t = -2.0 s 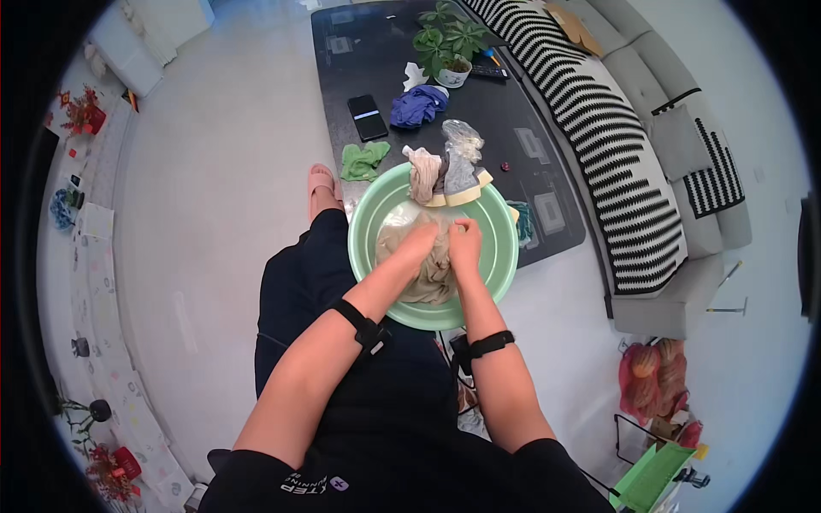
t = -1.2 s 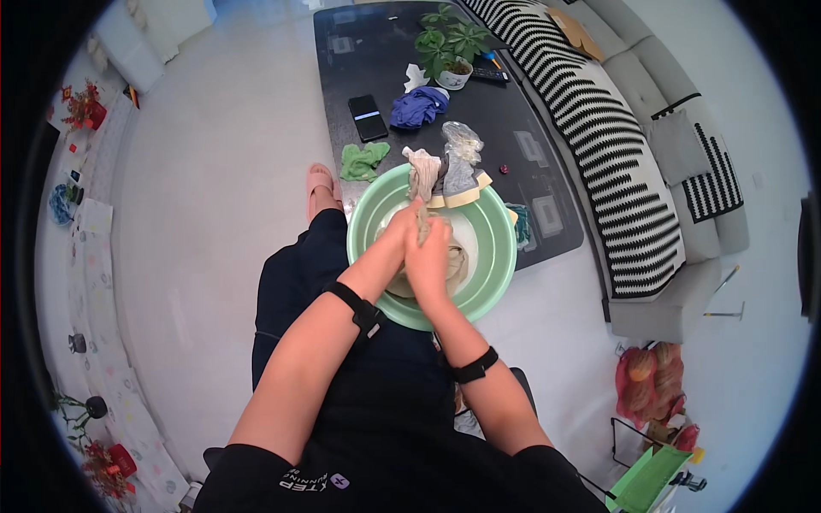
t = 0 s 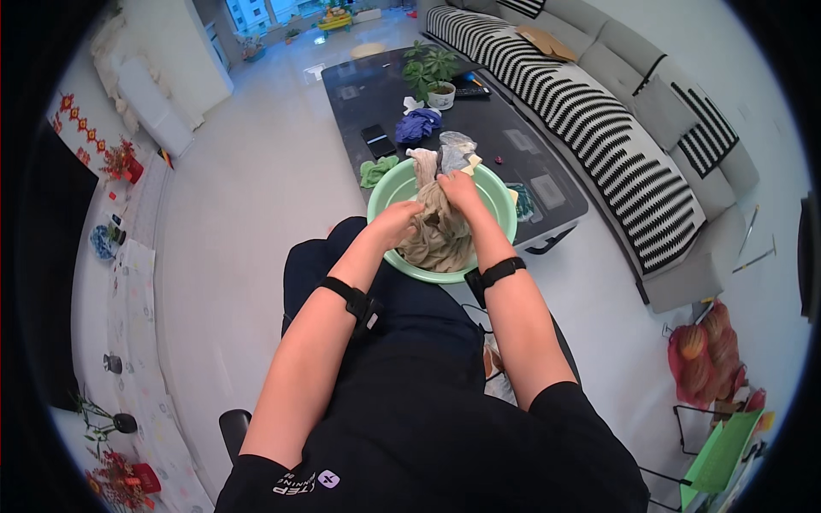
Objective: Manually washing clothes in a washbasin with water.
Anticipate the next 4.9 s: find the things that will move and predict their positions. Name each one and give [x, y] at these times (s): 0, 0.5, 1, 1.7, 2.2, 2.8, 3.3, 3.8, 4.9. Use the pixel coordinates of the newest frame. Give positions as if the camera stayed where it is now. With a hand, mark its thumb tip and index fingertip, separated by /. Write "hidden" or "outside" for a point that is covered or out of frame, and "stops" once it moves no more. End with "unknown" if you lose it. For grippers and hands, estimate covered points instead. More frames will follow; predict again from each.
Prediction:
right hand: [438, 175]/[449, 173] [453, 182]/[455, 186] [445, 196]/[441, 208] [440, 197]/[451, 200] [435, 206]/[447, 209] [408, 211]/[416, 206] [414, 202]/[423, 207] [425, 208]/[434, 212] [425, 196]/[433, 205]

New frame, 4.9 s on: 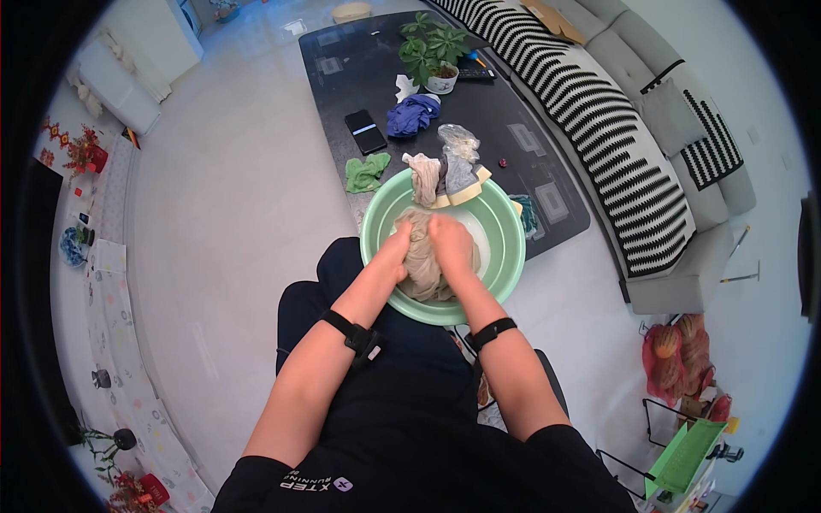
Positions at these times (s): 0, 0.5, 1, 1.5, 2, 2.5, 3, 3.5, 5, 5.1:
beige garment: [425, 259] [427, 260] [440, 250] [434, 257] [421, 243] [431, 252] [437, 254] [437, 254] [424, 262] [442, 253]
left hand: [411, 222]/[428, 227] [416, 223]/[432, 226] [405, 230]/[415, 222] [433, 226]/[409, 193] [403, 195]/[410, 196] [388, 222]/[396, 216] [398, 205]/[414, 211] [404, 213]/[411, 215] [416, 215]/[426, 224] [414, 219]/[426, 228]
right hand: [425, 222]/[434, 229] [422, 226]/[430, 229] [390, 233]/[396, 236] [456, 198]/[459, 211] [431, 246]/[436, 223] [383, 242]/[389, 231] [394, 228]/[405, 228] [396, 225]/[407, 218] [423, 221]/[428, 224] [396, 233]/[402, 234]

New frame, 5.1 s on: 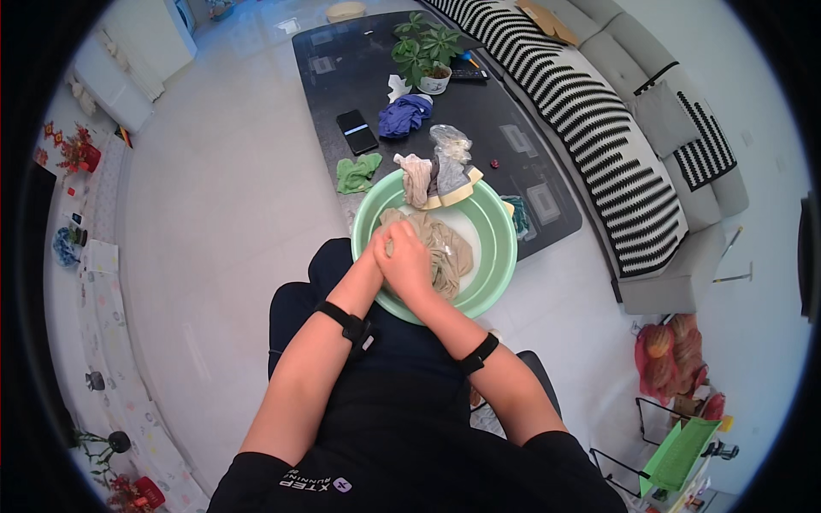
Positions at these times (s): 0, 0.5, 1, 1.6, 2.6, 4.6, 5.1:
beige garment: [436, 254] [438, 256] [417, 262] stops
left hand: [408, 219]/[419, 229] [415, 224]/[425, 230] [427, 235]/[434, 239] [367, 212]/[368, 203] [269, 439]/[267, 439] [279, 432]/[281, 437] [260, 427]/[260, 434]
right hand: [389, 234]/[396, 235] [393, 229]/[401, 234] [447, 202]/[452, 207] [433, 208]/[438, 192] [468, 468]/[470, 467] [455, 428]/[472, 422] [426, 428]/[444, 418]

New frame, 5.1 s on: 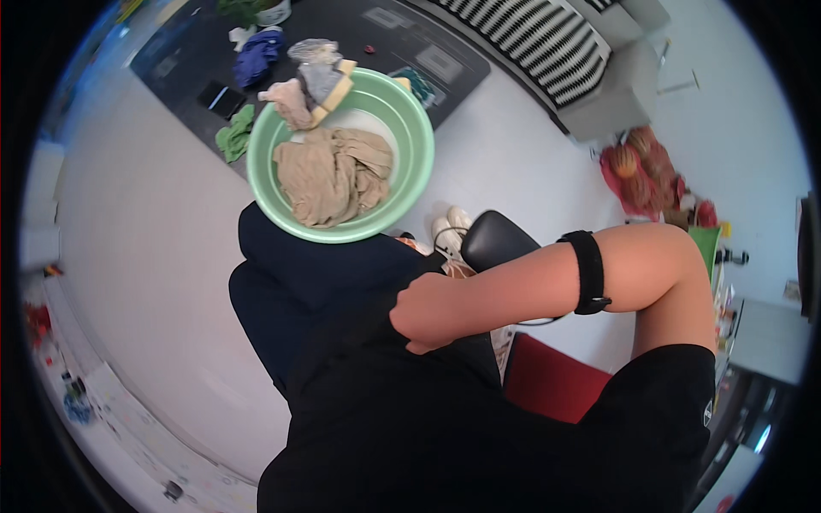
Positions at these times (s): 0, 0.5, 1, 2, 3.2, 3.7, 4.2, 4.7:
beige garment: [331, 174] [331, 174] [331, 174] [337, 173] [349, 179] [335, 179] [330, 176] [324, 179]
left hand: [286, 430]/[292, 436] [233, 373]/[239, 382] [378, 345]/[390, 325] [343, 192]/[330, 159] [338, 169]/[321, 153] [304, 126]/[311, 123] [87, 158]/[101, 128] [35, 235]/[40, 199]
right hand: [419, 348]/[433, 328] [354, 212]/[366, 199] [356, 180]/[346, 172] [362, 172]/[358, 144] [357, 148]/[365, 143] [355, 140]/[346, 119] [364, 132]/[348, 122] [319, 133]/[316, 114]

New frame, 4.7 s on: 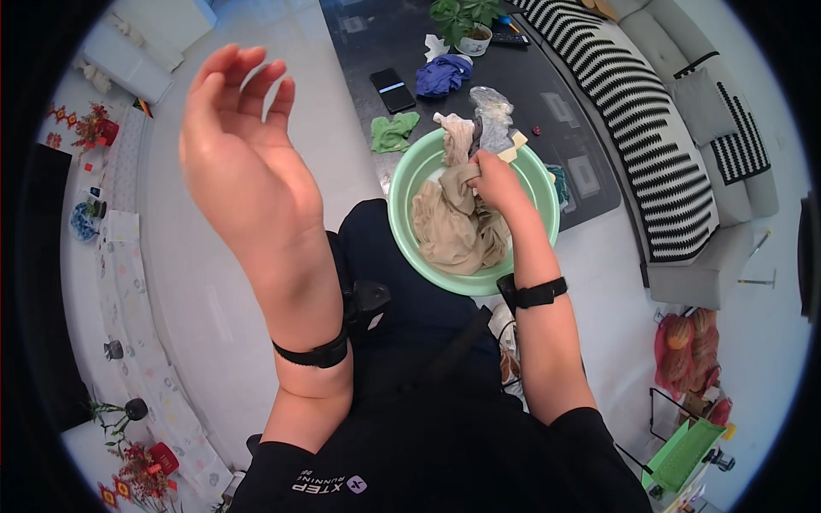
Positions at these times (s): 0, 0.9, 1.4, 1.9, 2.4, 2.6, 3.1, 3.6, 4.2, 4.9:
beige garment: [457, 223] [453, 225] [454, 223] [460, 218] [477, 222] [464, 229] [481, 229] [460, 221] [466, 213] [472, 220]
left hand: [212, 76]/[240, 49] [65, 277]/[60, 287] [82, 250]/[72, 252] [379, 112]/[390, 114] [439, 168]/[456, 174] [457, 177]/[466, 184] [464, 173]/[471, 180] [460, 171]/[467, 173] [450, 169]/[462, 173] [455, 165]/[466, 173]
right hand: [471, 182]/[477, 165] [465, 191]/[470, 177] [463, 190]/[472, 178] [478, 173]/[484, 168] [428, 191]/[442, 177] [463, 173]/[473, 171] [474, 173]/[476, 179] [467, 159]/[468, 174] [473, 140]/[476, 157] [428, 176]/[433, 178]

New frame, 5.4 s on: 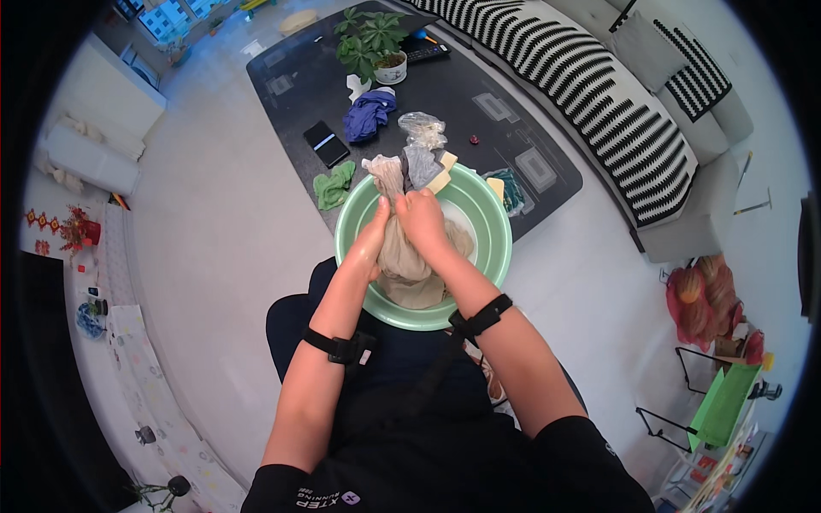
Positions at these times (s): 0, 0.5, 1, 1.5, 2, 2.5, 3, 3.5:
beige garment: [410, 259] [396, 250] [393, 239] [425, 255] [407, 260] [423, 260] [421, 261] [413, 259]
left hand: [390, 206]/[407, 215] [368, 223]/[372, 209] [355, 227]/[349, 197] [376, 220]/[386, 217] [383, 208]/[392, 214] [404, 211]/[416, 215] [401, 211]/[412, 214] [396, 209]/[412, 214]
right hand: [398, 197]/[405, 204] [423, 238]/[417, 229] [439, 184]/[437, 184] [368, 240]/[382, 226] [381, 223]/[396, 212] [393, 218]/[408, 212] stops

